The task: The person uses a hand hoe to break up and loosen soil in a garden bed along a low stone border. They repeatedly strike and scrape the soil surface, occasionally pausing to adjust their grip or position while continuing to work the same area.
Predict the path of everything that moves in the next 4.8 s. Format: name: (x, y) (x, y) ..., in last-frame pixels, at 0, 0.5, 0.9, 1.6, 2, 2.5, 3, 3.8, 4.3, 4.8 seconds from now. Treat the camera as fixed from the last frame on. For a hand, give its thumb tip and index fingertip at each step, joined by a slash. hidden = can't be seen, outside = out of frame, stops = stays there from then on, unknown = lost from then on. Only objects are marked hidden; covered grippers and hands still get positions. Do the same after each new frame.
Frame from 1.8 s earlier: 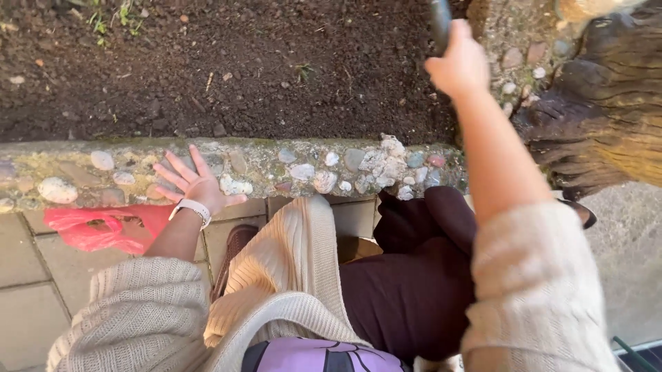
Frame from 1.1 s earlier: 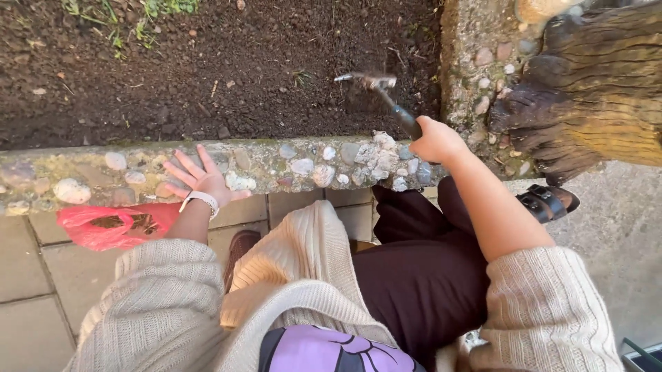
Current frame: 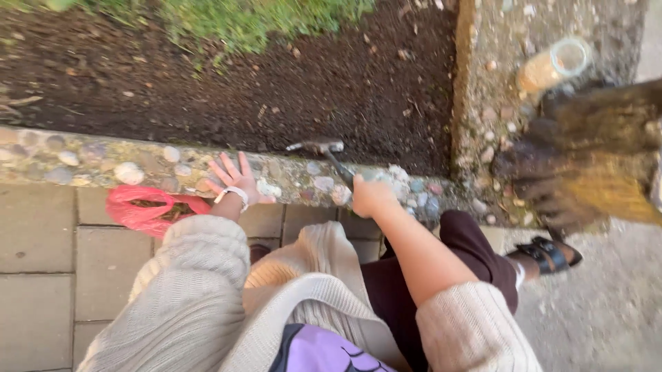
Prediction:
hand hoe with dark teal grip: (340, 168) (343, 183) (353, 186) (371, 215) (371, 215) (371, 215) (371, 182) (385, 153) (379, 142) (390, 140)
left hand: (274, 203)/(240, 155) (274, 203)/(245, 158) (346, 181)/(371, 188) (394, 197)/(400, 203) (328, 144)/(350, 127) (346, 161)/(321, 142) (360, 171)/(359, 180) (362, 175)/(356, 171) (340, 179)/(334, 169) (349, 176)/(342, 168)
right hand: (356, 205)/(359, 186) (362, 199)/(359, 178) (362, 203)/(359, 183) (389, 172)/(399, 162) (396, 164)/(405, 150) (419, 139)/(435, 120) (445, 124)/(452, 109) (461, 119)/(464, 102) (458, 115)/(457, 100) (442, 115)/(445, 100)

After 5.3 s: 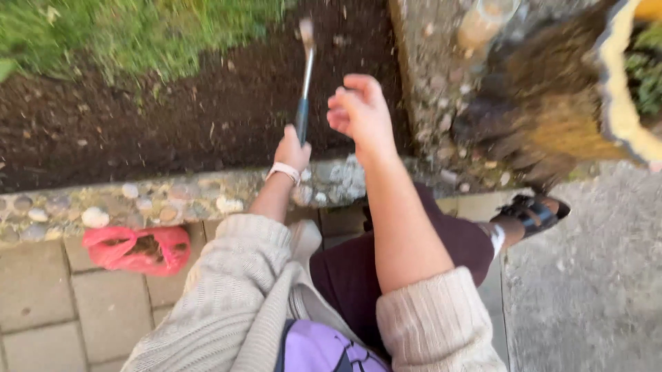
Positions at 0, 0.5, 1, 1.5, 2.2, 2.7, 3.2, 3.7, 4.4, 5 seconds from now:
hand hoe with dark teal grip: (304, 101) (314, 108) (324, 137) (323, 151) (299, 130) (264, 134) (267, 150) (260, 156) (260, 152) (280, 148)
left hand: (306, 144)/(295, 134) (311, 150)/(303, 146) (314, 174)/(307, 165) (310, 185)/(306, 176) (295, 171)/(290, 164) (283, 165)/(275, 159) (283, 184)/(271, 179) (276, 190)/(266, 186) (280, 183)/(273, 182) (289, 184)/(281, 180)
right hand: (341, 90)/(346, 83) (366, 82)/(366, 71) (369, 92)/(368, 81) (387, 94)/(386, 83) (366, 90)/(368, 79) (360, 92)/(364, 80) (357, 96)/(358, 87) (353, 94)/(355, 86) stops

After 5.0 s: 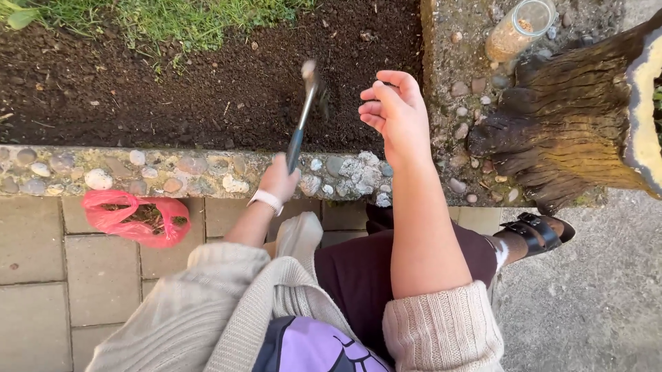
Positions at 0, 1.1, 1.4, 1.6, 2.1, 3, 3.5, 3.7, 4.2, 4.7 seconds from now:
hand hoe with dark teal grip: (299, 130) (331, 106) (331, 101) (319, 116) (316, 122) (334, 141) (356, 133) (344, 152) (356, 151) (375, 126)
left hand: (298, 172)/(290, 167) (304, 110)/(308, 102) (307, 104)/(304, 101) (305, 122)/(298, 126) (318, 161)/(313, 157) (332, 170)/(327, 171) (350, 161)/(342, 166) (336, 182)/(333, 184) (346, 183)/(341, 181) (375, 155)/(370, 158)
right hand: (380, 84)/(379, 77) (459, 82)/(459, 44) (456, 84)/(452, 51) (456, 83)/(447, 52) (457, 82)/(437, 59) (453, 75)/(428, 60) (474, 81)/(445, 65) (495, 89)/(459, 71) (519, 96)/(479, 76) (539, 105)/(500, 84)

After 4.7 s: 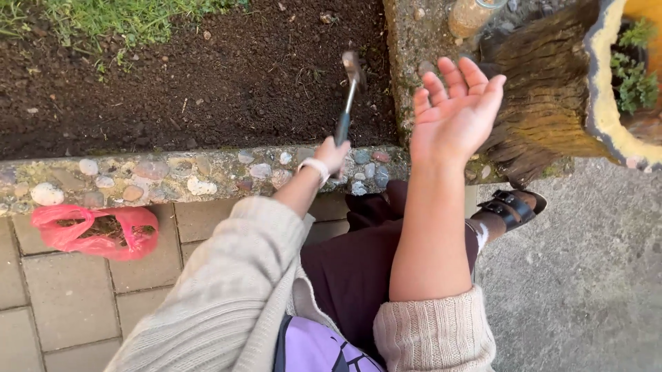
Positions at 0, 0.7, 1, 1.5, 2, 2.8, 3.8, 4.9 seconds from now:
hand hoe with dark teal grip: (345, 115) (353, 125) (356, 137) (316, 134) (336, 160) (281, 151) (309, 148) (286, 91)
left hand: (347, 145)/(343, 147) (353, 151)/(354, 158) (351, 163)/(349, 168) (306, 169)/(304, 168) (312, 183)/(307, 182) (267, 176)/(254, 172) (274, 161)/(275, 160) (250, 107)/(254, 94)
right hand: (501, 82)/(462, 62) (497, 77)/(458, 61) (487, 77)/(446, 60) (485, 74)/(444, 60) (495, 84)/(453, 66) (498, 90)/(455, 73) (472, 70)/(430, 61) (466, 59)/(420, 49)

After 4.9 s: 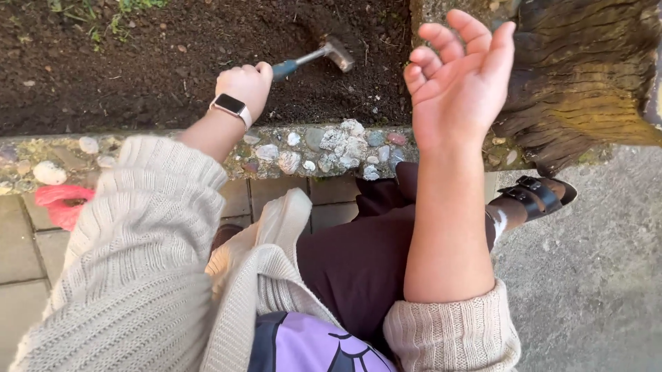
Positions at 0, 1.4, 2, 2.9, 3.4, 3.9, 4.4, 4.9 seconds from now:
hand hoe with dark teal grip: (294, 64) (191, 136) (230, 106) (283, 75) (292, 97) outside (305, 84) (318, 78)
left hand: (254, 82)/(258, 68) (198, 184)/(196, 187) (238, 154)/(230, 144) (290, 129)/(284, 123) (294, 143)/(285, 143) (328, 14)/(321, 11) (303, 131)/(295, 122) (325, 122)/(319, 118)
right hand: (511, 30)/(452, 18) (502, 48)/(441, 39) (511, 44)/(447, 36) (502, 34)/(439, 31) (495, 27)/(429, 22) (497, 29)/(430, 27) (489, 31)/(427, 27) (516, 46)/(452, 39)

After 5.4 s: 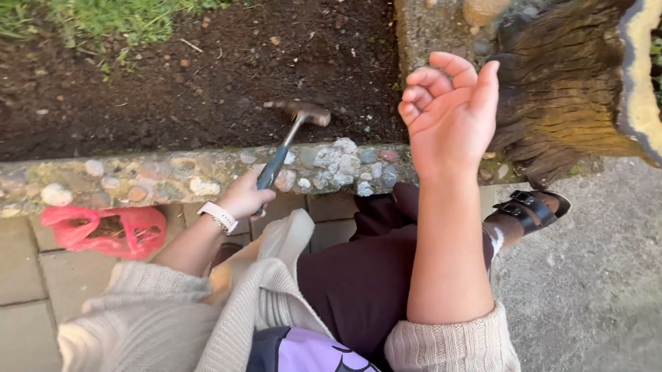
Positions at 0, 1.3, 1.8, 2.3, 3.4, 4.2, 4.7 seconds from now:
hand hoe with dark teal grip: (283, 148) (285, 107) (267, 122) (218, 160) (206, 123) (176, 145) (231, 136)
left hand: (273, 194)/(272, 178) (285, 149)/(280, 144) (264, 165)/(261, 160) (224, 203)/(222, 208) (219, 166)/(213, 158) (187, 189)/(179, 182) (253, 184)/(248, 181)
right hand: (494, 68)/(435, 61) (479, 62)/(422, 59) (472, 58)/(416, 58) (460, 61)/(405, 61) (468, 64)/(412, 63) (455, 65)/(400, 63) (274, 128)/(269, 134)

